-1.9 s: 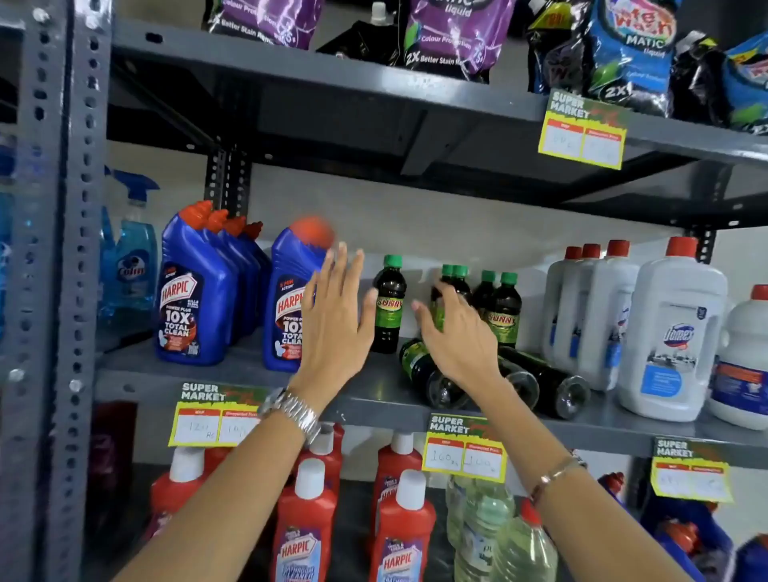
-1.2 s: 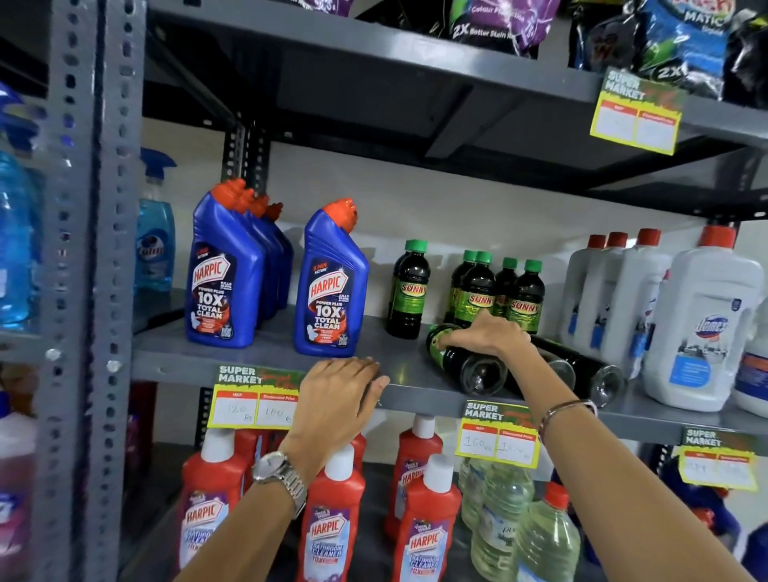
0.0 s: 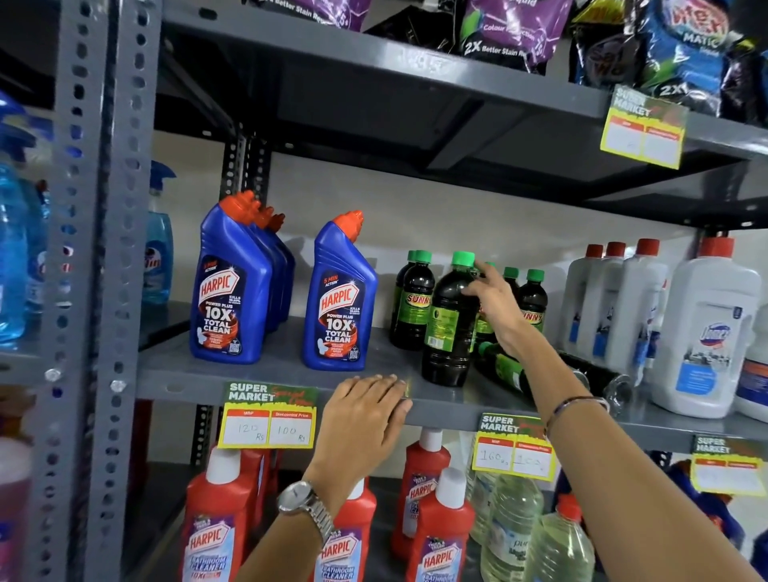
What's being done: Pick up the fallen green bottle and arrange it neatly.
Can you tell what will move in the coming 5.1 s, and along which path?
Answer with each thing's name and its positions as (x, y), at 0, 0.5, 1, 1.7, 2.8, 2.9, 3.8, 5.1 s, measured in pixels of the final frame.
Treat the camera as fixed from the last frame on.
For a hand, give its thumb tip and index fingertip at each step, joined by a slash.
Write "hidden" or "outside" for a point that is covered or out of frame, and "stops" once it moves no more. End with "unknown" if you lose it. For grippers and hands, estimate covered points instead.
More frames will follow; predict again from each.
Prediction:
dark Sunny bottle with green cap: (510, 370) (510, 370) (510, 370) (510, 370) (547, 380) (550, 381) (534, 327) (530, 333)
left hand: (406, 402)/(402, 391) (405, 403)/(401, 390) (406, 402)/(400, 388) (404, 401)/(399, 388) (483, 407)/(471, 396) stops
right hand: (462, 288)/(475, 260) (462, 285)/(472, 267) (449, 288)/(465, 271) (453, 292)/(464, 274) (508, 350)/(545, 356) (505, 358)/(541, 354) (520, 338)/(550, 318) (529, 291)/(542, 276)

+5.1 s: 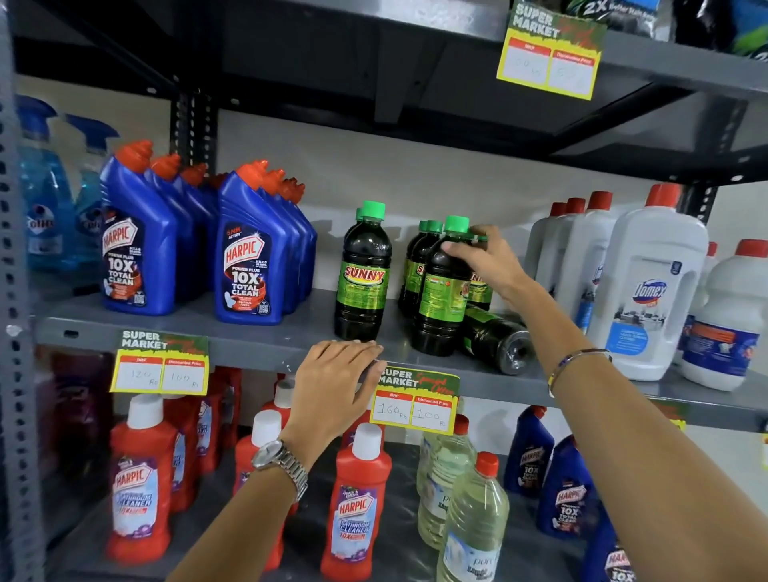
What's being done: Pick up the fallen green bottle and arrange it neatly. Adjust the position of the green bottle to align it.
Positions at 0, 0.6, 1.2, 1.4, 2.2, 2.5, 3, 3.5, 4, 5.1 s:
dark Sunny bottle with green cap: (494, 340) (494, 340) (494, 340) (494, 340) (494, 340) (504, 342) (537, 300) (527, 301) (522, 299) (520, 299)
left hand: (380, 363)/(377, 353) (380, 362)/(377, 352) (380, 362)/(377, 352) (380, 361)/(377, 351) (385, 362)/(381, 350) (448, 377)/(443, 360) (451, 377)/(445, 364) stops
right hand: (443, 244)/(469, 230) (447, 252)/(456, 237) (443, 252)/(450, 239) (443, 253)/(452, 238) (467, 267)/(478, 255) (471, 329)/(475, 318) (506, 317)/(556, 293) (537, 261)/(553, 240) (528, 260)/(525, 248) (523, 274)/(531, 257)

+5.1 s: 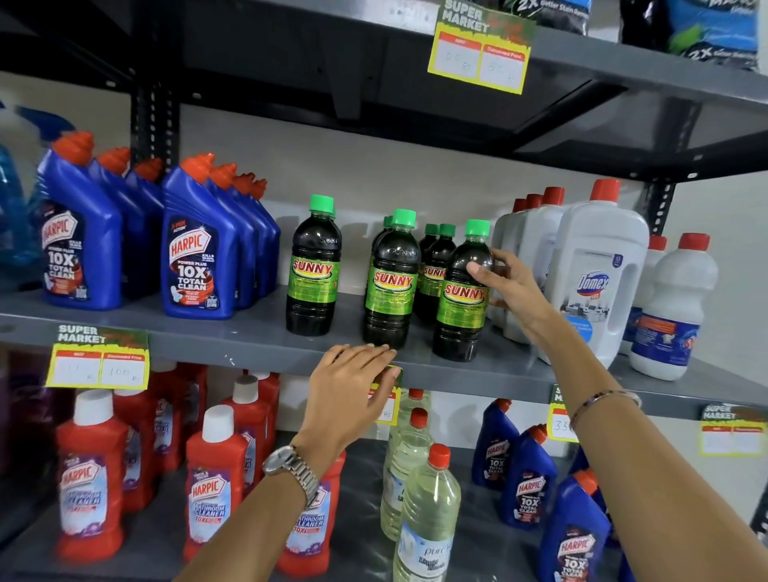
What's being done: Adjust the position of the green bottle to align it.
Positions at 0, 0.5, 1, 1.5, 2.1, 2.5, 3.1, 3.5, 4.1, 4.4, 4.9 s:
left hand: (395, 369)/(393, 356) (399, 338)/(369, 304) (407, 336)/(384, 304) (404, 335)/(381, 302) (404, 339)/(365, 291) (331, 313)/(283, 260) (320, 324)/(299, 286) (320, 324)/(301, 285) (320, 324)/(302, 286) (322, 325)/(303, 287) (190, 267)/(153, 227)
right hand: (467, 267)/(480, 251) (436, 349)/(460, 310) (440, 343)/(454, 311) (441, 344)/(453, 315) (441, 340)/(477, 314) (372, 325)/(413, 303) (357, 322)/(391, 305) (359, 321)/(388, 304) (360, 323)/(384, 307) (361, 323)/(390, 307) (312, 287)/(336, 269)

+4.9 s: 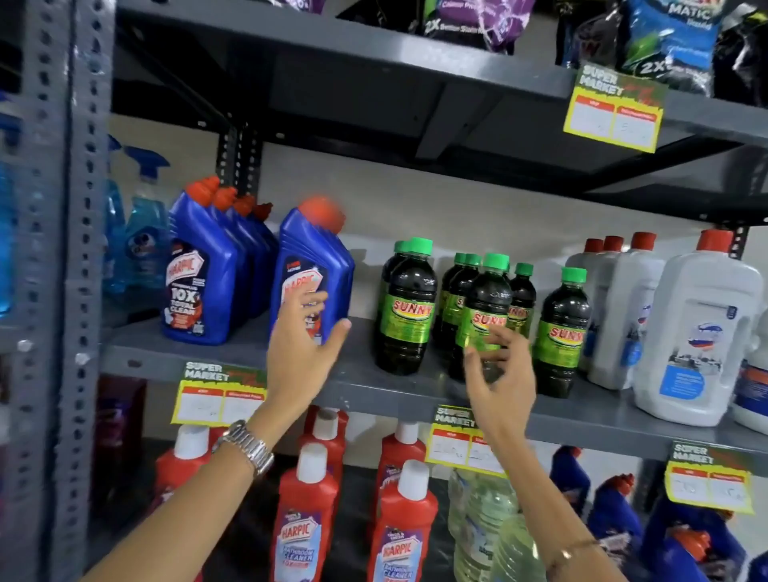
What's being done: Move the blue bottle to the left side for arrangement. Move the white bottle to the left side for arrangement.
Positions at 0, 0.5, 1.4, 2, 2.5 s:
blue Harpic bottle: (199, 268) (241, 278) (227, 269) hidden hidden
blue Harpic bottle: (307, 278) (341, 295) (333, 292) (333, 292) hidden
large white Domex bottle: (696, 332) (696, 332) (696, 332) (696, 332) (727, 340)
small white bottle with blue label: (755, 378) hidden hidden outside outside
left hand: (349, 320)/(319, 281) (267, 335)/(205, 291) (291, 306)/(241, 264) (720, 386)/(680, 327) (754, 416)/(699, 358)
right hand: (470, 344)/(489, 326) (325, 340)/(359, 326) (397, 322)/(408, 310) outside outside

